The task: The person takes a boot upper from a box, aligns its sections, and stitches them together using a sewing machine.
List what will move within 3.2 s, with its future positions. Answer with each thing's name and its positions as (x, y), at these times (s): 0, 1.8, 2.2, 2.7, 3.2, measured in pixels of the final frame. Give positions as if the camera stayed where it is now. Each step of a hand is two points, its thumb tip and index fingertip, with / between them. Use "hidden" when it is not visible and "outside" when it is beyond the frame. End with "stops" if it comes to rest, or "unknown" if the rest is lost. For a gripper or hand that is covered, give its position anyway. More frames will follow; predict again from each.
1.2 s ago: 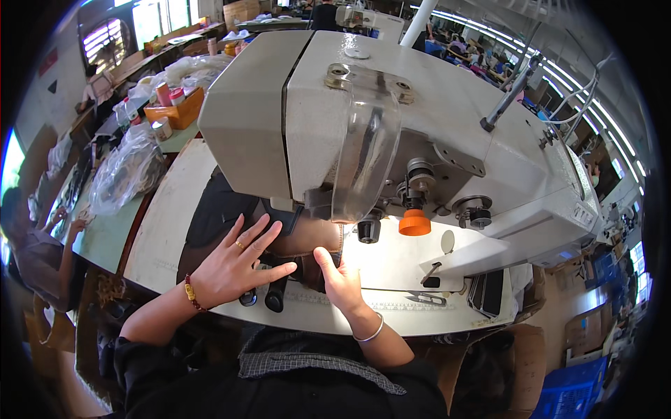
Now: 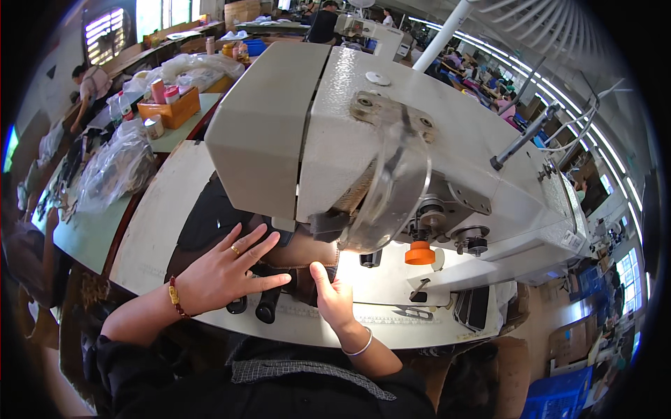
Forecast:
black and brown leather boot upper: (285, 251) (268, 238) (267, 235) (270, 227) (271, 233)
left hand: (245, 280)/(289, 279) (244, 260)/(287, 255) (243, 257)/(287, 253) (250, 259)/(290, 245) (228, 263)/(283, 249)
right hand: (313, 266)/(303, 269) (304, 269)/(296, 261) (305, 267)/(297, 258) (309, 260)/(300, 255) (300, 254)/(290, 251)

